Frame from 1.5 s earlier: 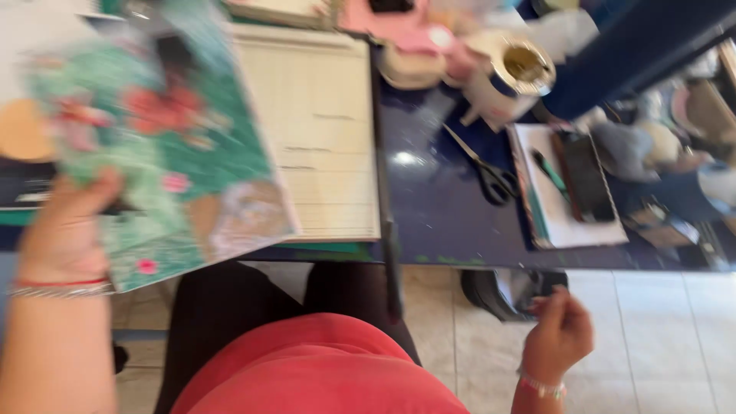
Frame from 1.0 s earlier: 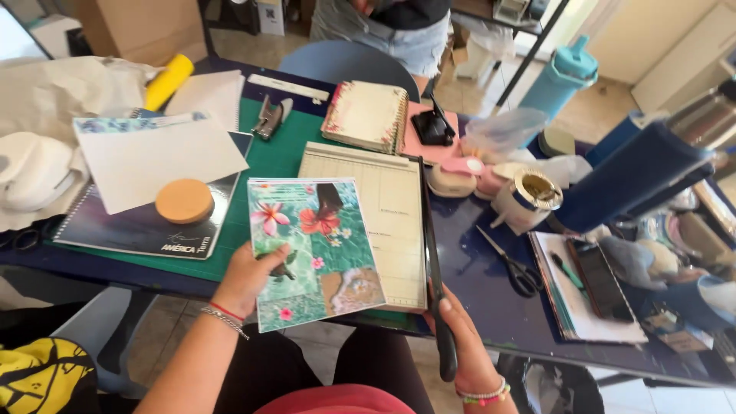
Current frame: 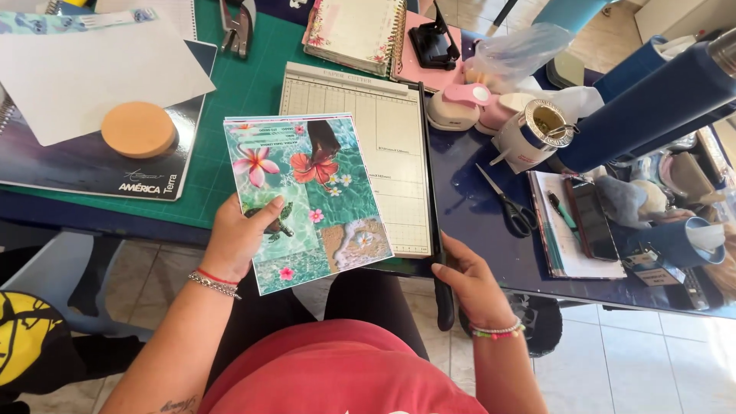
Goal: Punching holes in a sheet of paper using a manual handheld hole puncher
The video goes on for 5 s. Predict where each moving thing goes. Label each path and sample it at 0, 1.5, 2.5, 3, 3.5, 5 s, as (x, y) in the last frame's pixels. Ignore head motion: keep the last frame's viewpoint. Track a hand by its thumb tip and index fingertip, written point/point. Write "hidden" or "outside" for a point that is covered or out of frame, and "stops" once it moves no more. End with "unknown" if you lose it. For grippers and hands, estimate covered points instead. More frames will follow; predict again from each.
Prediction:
stack of colorful printed sheets: (308, 198) (368, 168) (368, 160) (373, 151) (363, 148) (378, 148)
left hand: (284, 195)/(273, 194) (334, 183)/(311, 164) (334, 171)/(306, 172) (337, 166)/(315, 161) (329, 184)/(314, 168) (294, 172)/(315, 194)
right hand: (425, 267)/(430, 230) (407, 179)/(414, 159) (425, 137)/(472, 86) (413, 151)/(435, 119) (397, 164)/(413, 142) (411, 185)/(421, 169)

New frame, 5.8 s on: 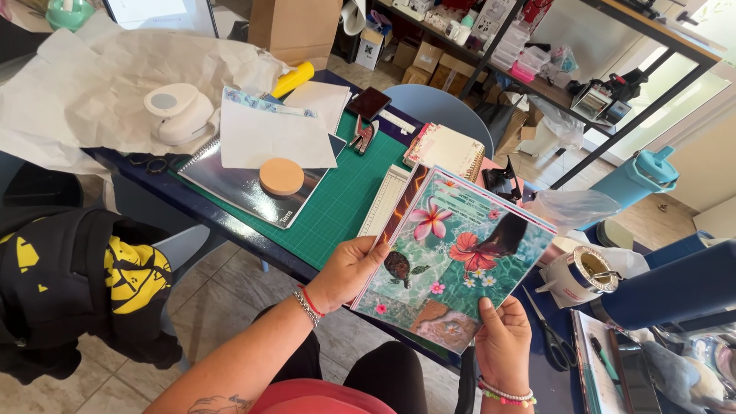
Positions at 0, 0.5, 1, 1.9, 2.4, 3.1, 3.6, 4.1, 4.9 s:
stack of colorful printed sheets: (451, 262) (454, 263) (464, 258) (464, 261) (452, 259) (471, 253) (568, 270) (528, 268) (462, 254)
pale blue Stitch-at-computer sheet: hidden hidden hidden hidden hidden (422, 210) (419, 224) (441, 242) (466, 254)
turquoise Stitch-with-headphones sheet: hidden hidden (419, 197) (407, 228) (400, 205) hidden hidden hidden hidden
left hand: (387, 247)/(379, 265) (391, 252)/(401, 259) (388, 247)/(393, 217) (392, 244)/(405, 242) (387, 251)/(394, 254) (380, 233)/(384, 238) (361, 215)/(366, 222) (369, 223)/(377, 216) (398, 239)/(397, 204)
right hand: (487, 303)/(492, 296) (494, 307)/(498, 299) (501, 307)/(502, 303) (499, 311)/(496, 291) (494, 306)/(492, 293) (508, 309)/(513, 294) (569, 324)/(582, 307) (516, 298)/(529, 288) (475, 286)/(496, 268)

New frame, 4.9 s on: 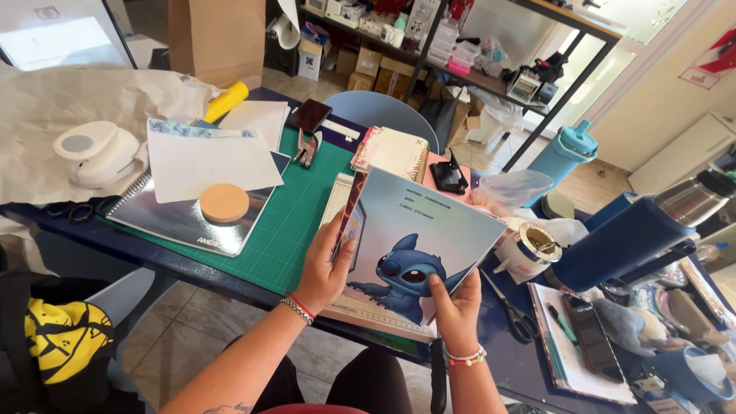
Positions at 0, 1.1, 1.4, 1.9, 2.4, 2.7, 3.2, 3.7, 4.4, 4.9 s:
stack of colorful printed sheets: (416, 247) (414, 251) (424, 243) (407, 251) (401, 264) (391, 264) (399, 269) (393, 273) (399, 268) (397, 274)
white sheet with blue patterned border: (212, 161) (212, 161) (212, 161) (212, 161) (225, 163) (228, 83) (374, 218) (406, 263) (411, 262) (403, 267)
pale blue Stitch-at-computer sheet: (420, 247) (418, 251) (427, 242) (410, 250) (403, 264) (393, 265) (406, 270) hidden hidden hidden
left hand: (351, 244)/(344, 210) (348, 250)/(351, 241) (350, 253)/(352, 252) (245, 173)/(244, 159) (171, 136)/(181, 134) (175, 73)/(179, 48) (324, 264)/(310, 233) (370, 325)/(345, 264) (384, 333)/(347, 272) (383, 334)/(349, 279)
right hand: (435, 276)/(451, 255) (427, 275)/(448, 255) (419, 279)/(422, 266) (419, 279)/(430, 258) (415, 286)/(422, 268) (410, 289)/(418, 270) (406, 282)/(421, 268) (407, 294)/(425, 274) (423, 288)/(433, 272) (432, 286)/(436, 269)

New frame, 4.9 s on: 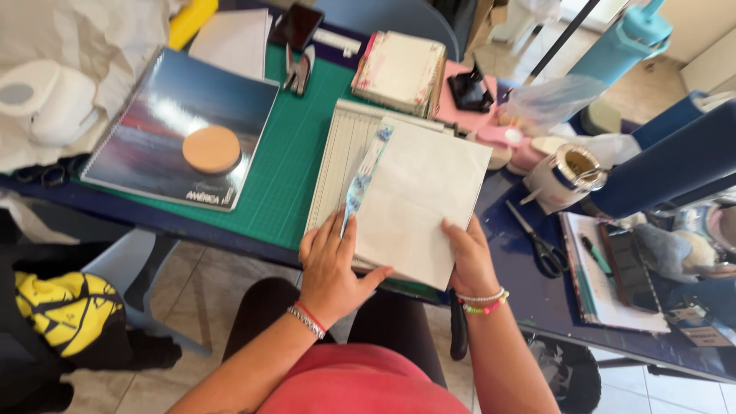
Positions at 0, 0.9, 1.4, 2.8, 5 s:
stack of colorful printed sheets: (408, 207) (422, 186) (426, 186) (401, 196) (360, 169)
white sheet with blue patterned border: (414, 201) (427, 186) (430, 188) (404, 198) hidden
left hand: (395, 272)/(354, 218) (359, 194)/(358, 175) (363, 192)/(361, 185) (337, 192)/(345, 196) (286, 188)/(303, 179)
right hand: (448, 218)/(453, 198) (442, 215)/(451, 194) (469, 205)/(465, 197) (452, 199)/(467, 191) unknown

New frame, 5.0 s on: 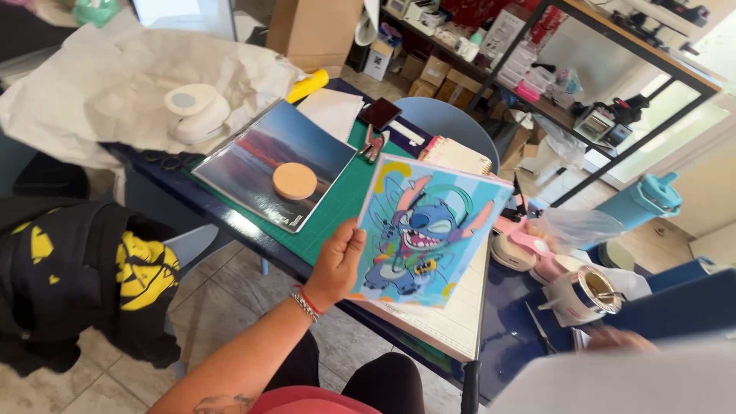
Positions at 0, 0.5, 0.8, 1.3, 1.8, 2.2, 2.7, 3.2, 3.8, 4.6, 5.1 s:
stack of colorful printed sheets: (423, 236) (469, 246) (470, 247) (471, 262) (468, 259) (465, 262) (460, 260) (464, 261) (417, 283) (370, 255) (398, 277)
white sheet with blue patterned border: hidden hidden hidden (426, 205) (464, 256) (460, 258) hidden hidden hidden (525, 303) (528, 323)
pale blue Stitch-at-computer sheet: hidden (478, 245) (475, 244) (486, 265) (492, 347) (484, 322) (466, 258) (467, 258) (417, 283) (370, 255) (398, 277)
left hand: (359, 233)/(373, 230) (403, 237)/(407, 244) (403, 232)/(409, 240) (403, 240)/(418, 233) (414, 249)/(409, 241) (413, 250)/(408, 244) (415, 258)/(412, 252) (415, 254)/(411, 251) (382, 260)/(384, 244) (332, 235)/(341, 227) (381, 248)/(378, 219)

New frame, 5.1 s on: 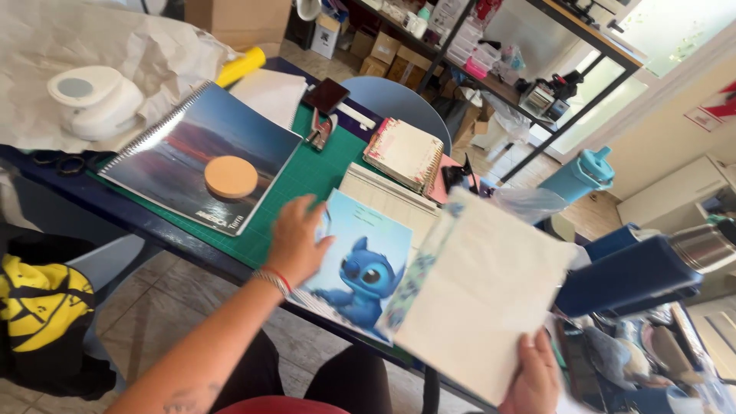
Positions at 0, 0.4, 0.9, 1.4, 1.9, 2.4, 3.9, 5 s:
stack of colorful printed sheets: (354, 267) (384, 285) (366, 291) (371, 328) (378, 298) (379, 295) (253, 174) (275, 190)
white sheet with blue patterned border: (483, 297) (401, 287) (455, 274) (432, 282) (256, 148) (213, 146) (213, 146) (219, 122)
turquoise Stitch-with-headphones sheet: hidden hidden (372, 283) (373, 333) (386, 298) (387, 296) (284, 196) (343, 251)
left hand: (334, 239)/(329, 208) (354, 250)/(349, 270) (363, 244)/(370, 236) (375, 240)/(381, 230) (203, 159)/(207, 136) (239, 182)/(228, 161) (228, 169)/(239, 163) (178, 138)/(183, 102)
right hand: (524, 337)/(531, 318) (448, 309)/(448, 294) (481, 303)/(482, 309) (469, 312)/(474, 304) (402, 392)/(417, 325) (414, 372)/(388, 333) (357, 228)/(340, 225) (396, 279)/(392, 270)

